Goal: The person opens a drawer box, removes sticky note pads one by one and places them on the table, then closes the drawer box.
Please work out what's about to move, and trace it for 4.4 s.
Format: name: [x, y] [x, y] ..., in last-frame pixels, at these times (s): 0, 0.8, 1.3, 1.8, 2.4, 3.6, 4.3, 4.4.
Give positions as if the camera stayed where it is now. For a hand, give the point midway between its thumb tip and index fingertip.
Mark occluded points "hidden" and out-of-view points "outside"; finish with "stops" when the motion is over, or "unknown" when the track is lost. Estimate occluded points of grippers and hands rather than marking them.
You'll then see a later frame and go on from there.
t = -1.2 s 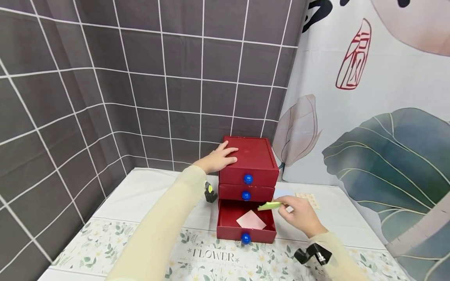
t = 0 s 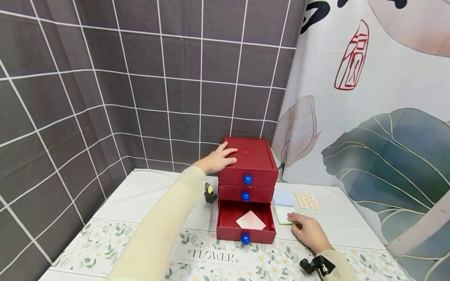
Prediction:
pink sticky note pad: [251, 221] [251, 221] [248, 221] [246, 221] [244, 222] [263, 207] [303, 208] [305, 209]
right hand: [293, 222] [288, 215] [254, 222] [250, 226] [251, 222] [271, 205] [311, 207] [314, 211]

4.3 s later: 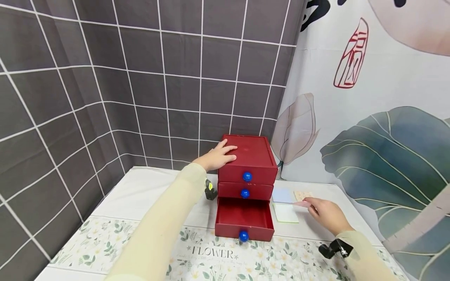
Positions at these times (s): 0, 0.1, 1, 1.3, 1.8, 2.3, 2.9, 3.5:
pink sticky note pad: [302, 205] [305, 206] [311, 216] [316, 217] stops
red drawer with blue knob: [244, 221] [244, 221] [244, 221] [244, 221] [244, 221] [244, 221] [245, 218] [244, 210]
right hand: [310, 204] [313, 208] [314, 225] [311, 221] [278, 216] [244, 245] [243, 237] [241, 224]

